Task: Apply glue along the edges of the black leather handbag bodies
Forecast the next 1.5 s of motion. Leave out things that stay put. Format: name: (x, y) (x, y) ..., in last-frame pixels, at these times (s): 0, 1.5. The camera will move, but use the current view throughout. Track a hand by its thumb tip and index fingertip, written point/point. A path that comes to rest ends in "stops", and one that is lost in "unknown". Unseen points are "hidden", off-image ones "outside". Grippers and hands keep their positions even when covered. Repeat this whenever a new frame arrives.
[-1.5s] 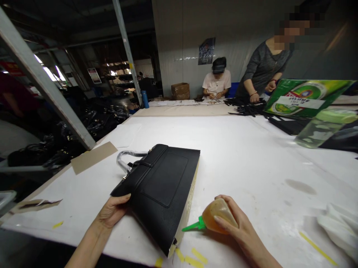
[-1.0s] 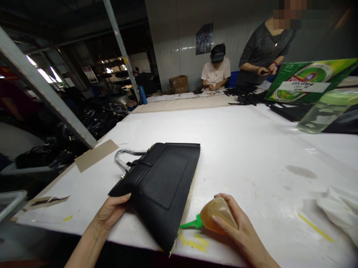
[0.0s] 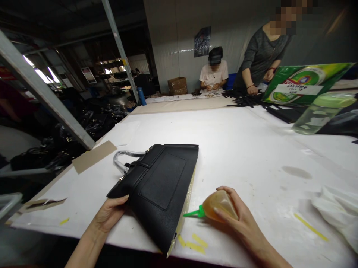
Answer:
amber glue bottle with green nozzle: (216, 208) (220, 194)
right hand: (217, 203)/(220, 190) (220, 195)/(223, 183)

